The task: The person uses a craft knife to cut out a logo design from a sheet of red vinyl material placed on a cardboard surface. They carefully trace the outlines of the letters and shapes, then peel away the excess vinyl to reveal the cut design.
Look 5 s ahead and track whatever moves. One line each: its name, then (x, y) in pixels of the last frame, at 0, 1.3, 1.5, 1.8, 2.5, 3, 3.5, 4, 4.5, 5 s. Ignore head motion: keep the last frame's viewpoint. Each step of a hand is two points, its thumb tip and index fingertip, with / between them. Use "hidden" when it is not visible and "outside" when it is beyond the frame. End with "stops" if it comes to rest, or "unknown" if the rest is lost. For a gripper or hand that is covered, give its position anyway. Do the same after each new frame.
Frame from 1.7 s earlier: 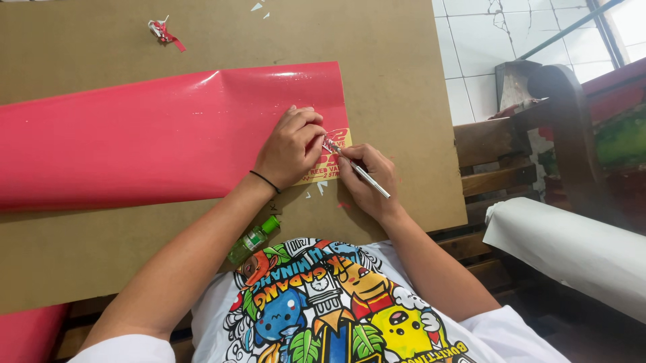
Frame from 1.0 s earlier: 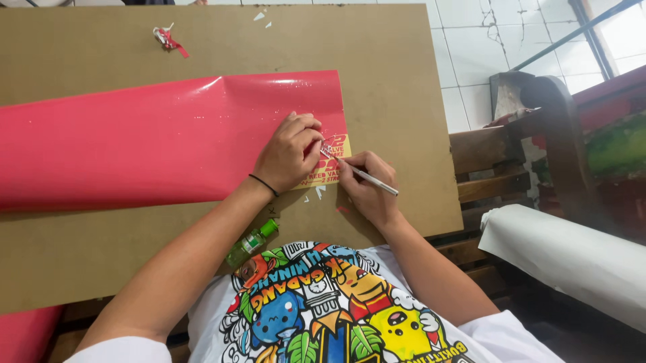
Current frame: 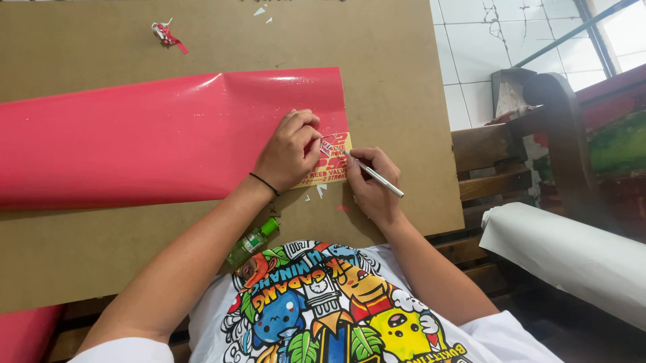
silver craft knife: (374, 174) (357, 182) stops
left hand: (318, 141)/(319, 138) (317, 142)/(318, 139) (317, 142)/(319, 140) (317, 142)/(318, 139) (315, 141)/(317, 139) (314, 140)/(315, 138) (312, 143)/(310, 141) stops
right hand: (350, 159)/(352, 153) (340, 166)/(339, 159) (339, 166)/(339, 159) (339, 166)/(340, 159) (342, 162)/(340, 151) (341, 161)/(339, 147) (341, 161)/(340, 149) (336, 167)/(336, 160) stops

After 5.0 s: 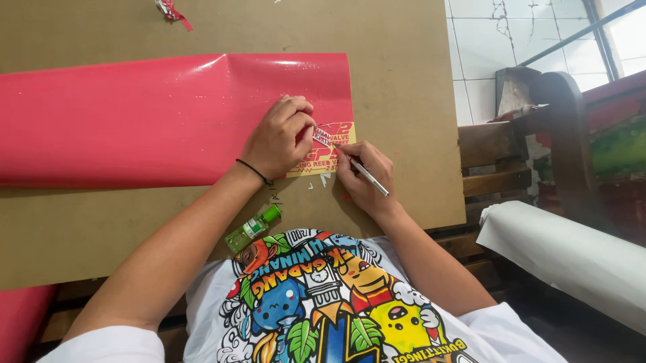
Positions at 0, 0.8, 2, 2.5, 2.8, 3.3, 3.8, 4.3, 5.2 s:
silver craft knife: (362, 169) (365, 170) (365, 171) (360, 168) (358, 167) (357, 167) (356, 167) (364, 156) (354, 161)
left hand: (311, 128)/(310, 125) (309, 127)/(309, 125) (303, 121)/(303, 119) stops
right hand: (342, 154)/(343, 148) (342, 156)/(342, 150) (342, 156)/(342, 149) (336, 155)/(337, 150) (332, 154)/(333, 149) (334, 154)/(334, 148) (335, 153)/(336, 150) (345, 142)/(347, 136) (331, 149)/(329, 138)

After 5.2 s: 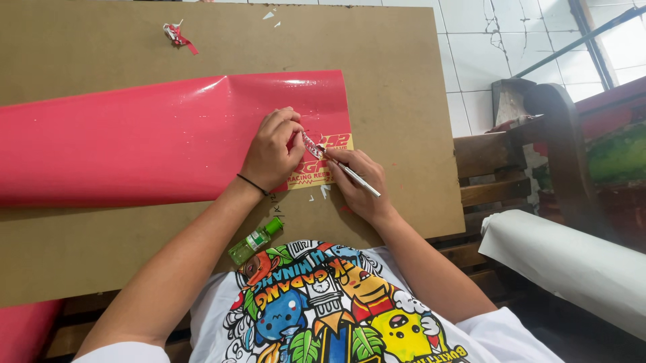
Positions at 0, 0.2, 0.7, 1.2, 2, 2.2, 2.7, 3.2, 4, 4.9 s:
silver craft knife: (352, 174) (355, 175) (354, 176) (366, 175) (354, 174) (356, 175) (359, 171) (355, 174) stops
left hand: (299, 135)/(299, 132) (297, 135)/(298, 132) (296, 134)/(297, 132) (294, 132)/(295, 131) (293, 131)/(294, 129) (291, 130)/(292, 128) (292, 129)/(293, 127) (286, 132)/(287, 130) (285, 134)/(287, 132) (281, 133)/(281, 131)

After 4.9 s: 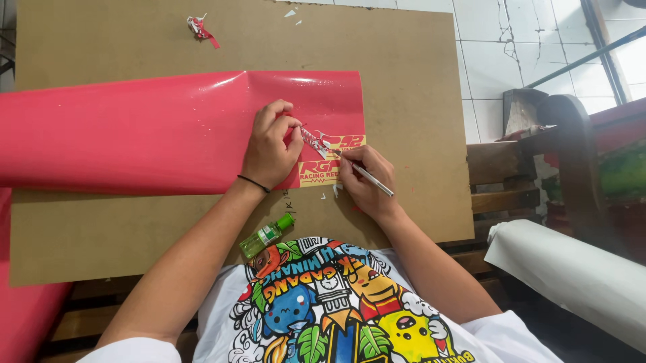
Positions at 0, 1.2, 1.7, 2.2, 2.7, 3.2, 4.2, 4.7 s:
strip of excess red vinyl: (314, 141) (307, 139) (306, 140) stops
left hand: (296, 130)/(296, 127) (289, 126)/(288, 123) (286, 125)/(285, 122) (282, 122)/(281, 121) stops

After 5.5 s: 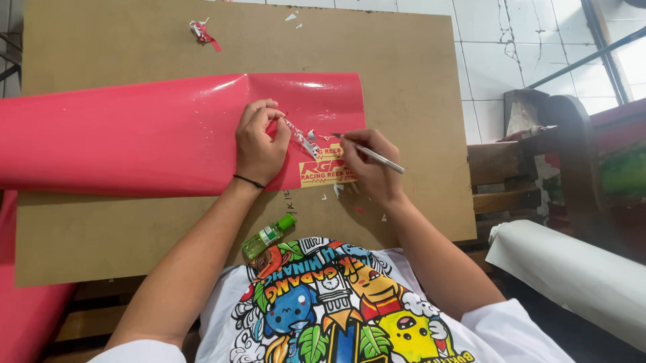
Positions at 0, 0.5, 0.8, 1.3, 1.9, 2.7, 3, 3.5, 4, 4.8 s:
silver craft knife: (369, 153) (361, 161) (361, 160) (363, 157) (362, 161) (359, 164) stops
right hand: (345, 143)/(348, 135) (339, 148)/(341, 144) (339, 149)/(341, 145) (339, 148)/(338, 141) (337, 152)/(337, 148) (332, 160)/(333, 154) stops

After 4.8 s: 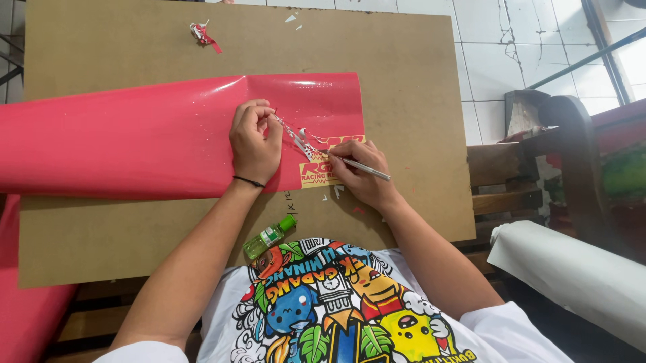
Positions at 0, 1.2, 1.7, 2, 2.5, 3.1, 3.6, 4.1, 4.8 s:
silver craft knife: (355, 164) (359, 161) (355, 151) (347, 157) (352, 154) (354, 167) (350, 168) stops
left hand: (271, 117)/(270, 117) (266, 117)/(266, 116) (267, 117)/(267, 117) (267, 116)/(267, 116) (267, 117)/(268, 117) (263, 115)/(264, 114) (262, 114)/(263, 112) (261, 114)/(262, 112) (257, 112)/(259, 110)
right hand: (330, 159)/(330, 153) (335, 152)/(332, 145) (329, 144)/(328, 134) (318, 154)/(319, 143) (323, 149)/(324, 138) (327, 160)/(328, 152) (325, 161)/(322, 153) (326, 160)/(323, 154) (324, 163)/(322, 159)

